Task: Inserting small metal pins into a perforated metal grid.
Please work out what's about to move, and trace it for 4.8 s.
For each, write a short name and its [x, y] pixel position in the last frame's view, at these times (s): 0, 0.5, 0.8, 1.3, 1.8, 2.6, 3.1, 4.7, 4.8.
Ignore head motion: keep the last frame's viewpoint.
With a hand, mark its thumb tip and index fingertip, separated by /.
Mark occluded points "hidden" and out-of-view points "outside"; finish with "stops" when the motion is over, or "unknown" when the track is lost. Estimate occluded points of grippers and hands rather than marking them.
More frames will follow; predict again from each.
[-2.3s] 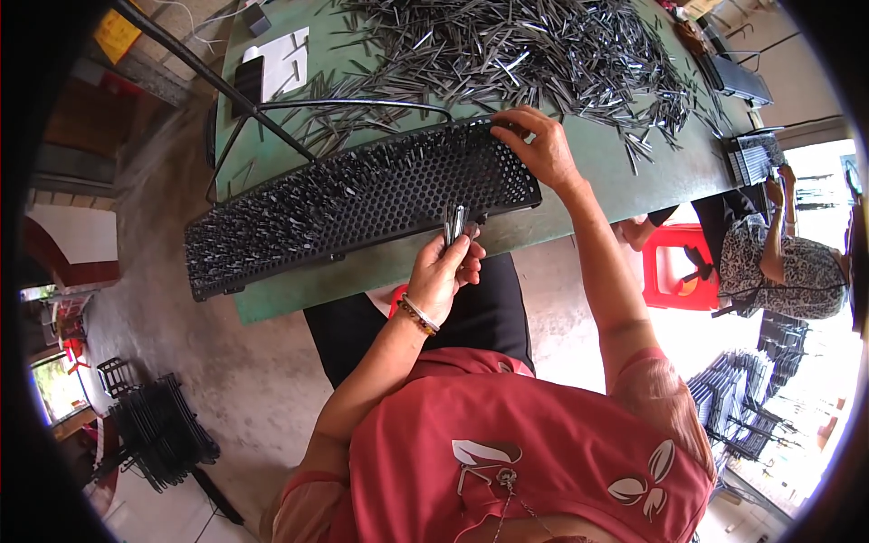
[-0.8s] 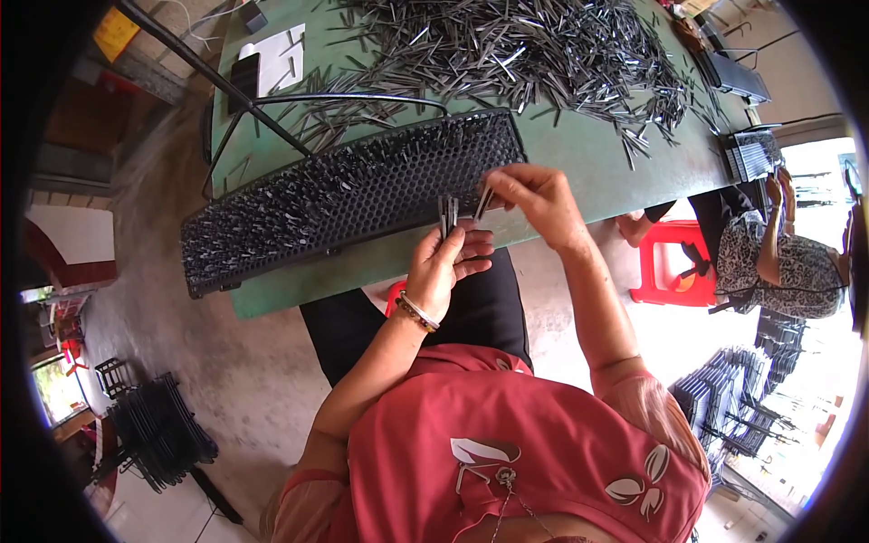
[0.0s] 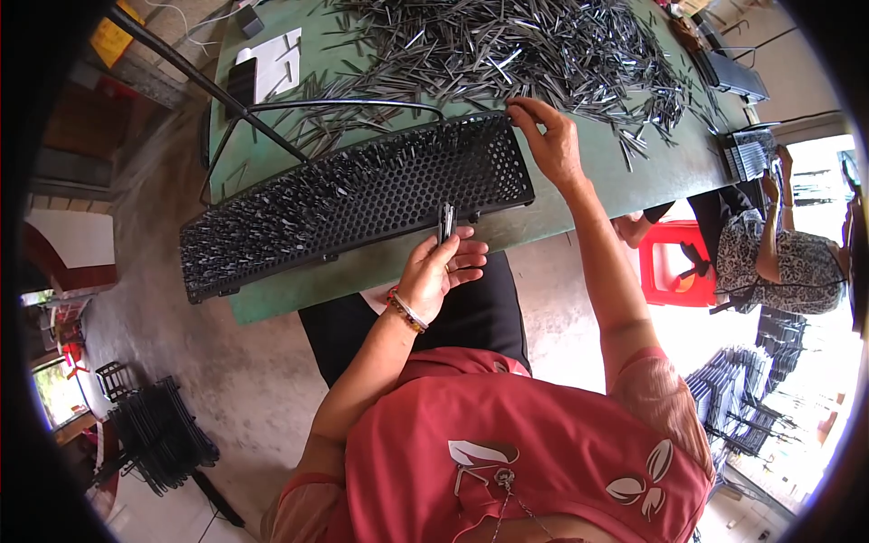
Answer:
small bundle of metal pins: [445, 223] [444, 223] [448, 224] [451, 220] [448, 219] [443, 217] [439, 215] [416, 228] [416, 228]
right hand: [516, 113]/[513, 102] [506, 127]/[504, 111] [502, 132]/[498, 117] [461, 214]/[461, 210] [497, 132]/[495, 122] [488, 137]/[482, 121] [493, 131]/[487, 119] [422, 150]/[421, 134] [423, 150]/[422, 134]

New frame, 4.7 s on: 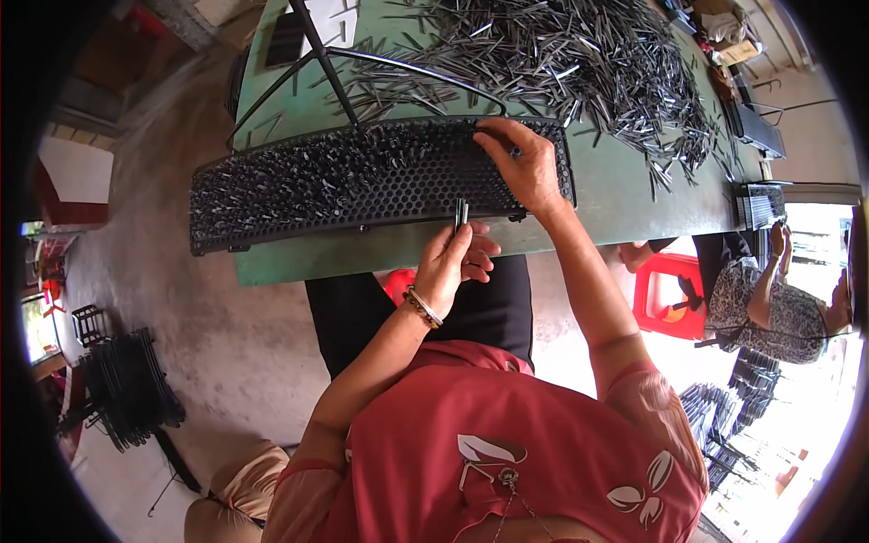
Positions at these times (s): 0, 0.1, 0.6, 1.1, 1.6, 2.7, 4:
right hand: [483, 140]/[484, 124] [485, 140]/[486, 124] [485, 143]/[485, 129] [479, 148]/[478, 133] [471, 206]/[470, 201] [500, 139]/[502, 125] [479, 208]/[476, 201]

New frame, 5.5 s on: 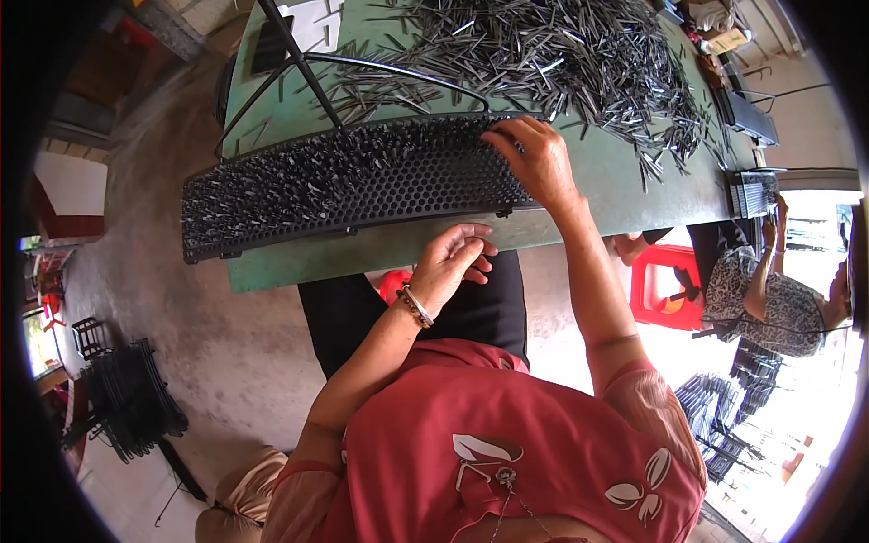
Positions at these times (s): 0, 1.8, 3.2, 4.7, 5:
left hand: [479, 242]/[489, 234] [486, 75]/[481, 60] [516, 79]/[517, 47] [515, 49]/[503, 39] outside
right hand: [492, 140]/[499, 128] [585, 145]/[586, 135] [597, 168]/[596, 168] stops

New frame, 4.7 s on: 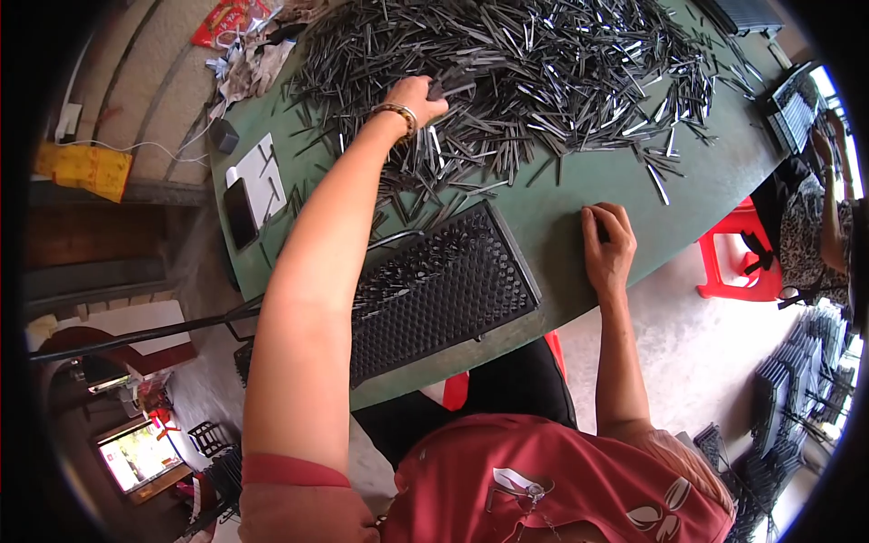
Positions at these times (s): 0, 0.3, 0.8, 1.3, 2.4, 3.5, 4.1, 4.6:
large bundle of metal pins: hidden [384, 63] [381, 74] [403, 79] [484, 339] [450, 366] [461, 365] [461, 362]
left hand: [443, 101]/[428, 94] [384, 34]/[386, 42] [407, 63]/[407, 71] [389, 34]/[396, 49] [506, 334]/[518, 326] [461, 364]/[473, 352] [477, 365]/[485, 356] [473, 361]/[486, 352]

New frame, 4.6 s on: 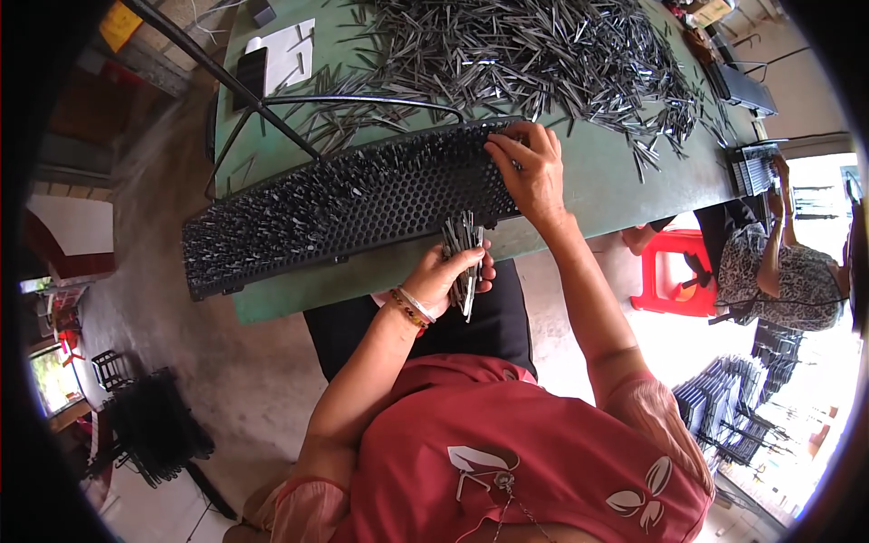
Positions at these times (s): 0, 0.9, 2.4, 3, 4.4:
large bundle of metal pins: [464, 254] [475, 249] [469, 253] [451, 258] [405, 258]
left hand: [481, 250]/[489, 249] [490, 244]/[499, 238] [488, 247]/[495, 241] [463, 251]/[476, 246] [404, 230]/[419, 217]
right hand: [497, 147]/[498, 135] [527, 131]/[519, 125] [511, 147]/[505, 129] [474, 216]/[477, 215] [415, 175]/[409, 158]

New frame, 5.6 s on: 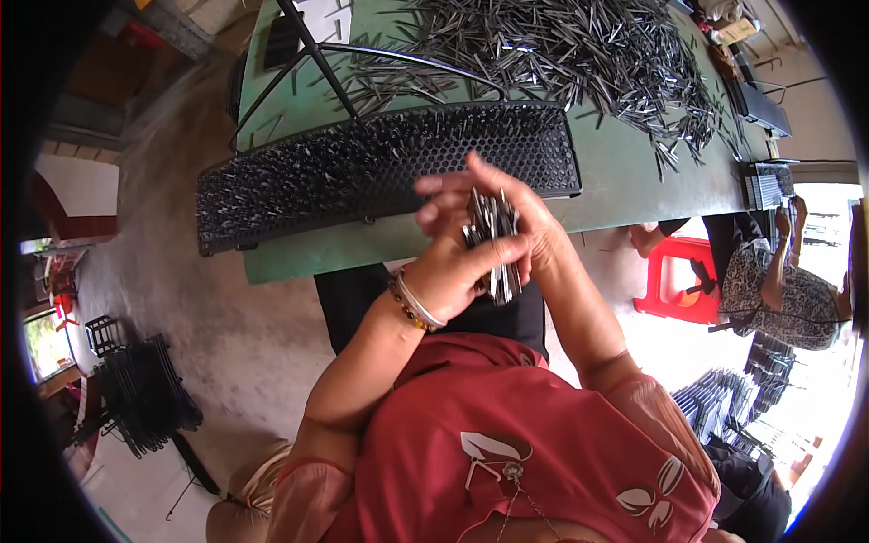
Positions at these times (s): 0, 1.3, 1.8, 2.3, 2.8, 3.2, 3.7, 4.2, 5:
large bundle of metal pins: [494, 242] [455, 241] [451, 243] [447, 244] [445, 241] [450, 237] [455, 236] [453, 236] [450, 229]
single metal pin: hidden hidden hidden [464, 220] [465, 215] [484, 186] hidden hidden hidden
left hand: [519, 238]/[523, 232] [470, 230]/[486, 223] [467, 234]/[474, 223] [464, 237]/[468, 224] [466, 232]/[465, 220] [469, 225]/[468, 215] [472, 229]/[468, 215] [471, 226]/[463, 212] [470, 234]/[475, 220]
right hand: [479, 155]/[429, 185] [489, 176]/[469, 167] [476, 122]/[474, 111] [483, 127]/[484, 117] [465, 146]/[466, 133] [487, 162]/[485, 156] [479, 125]/[484, 112] [470, 135]/[474, 123] [491, 125]/[498, 108]

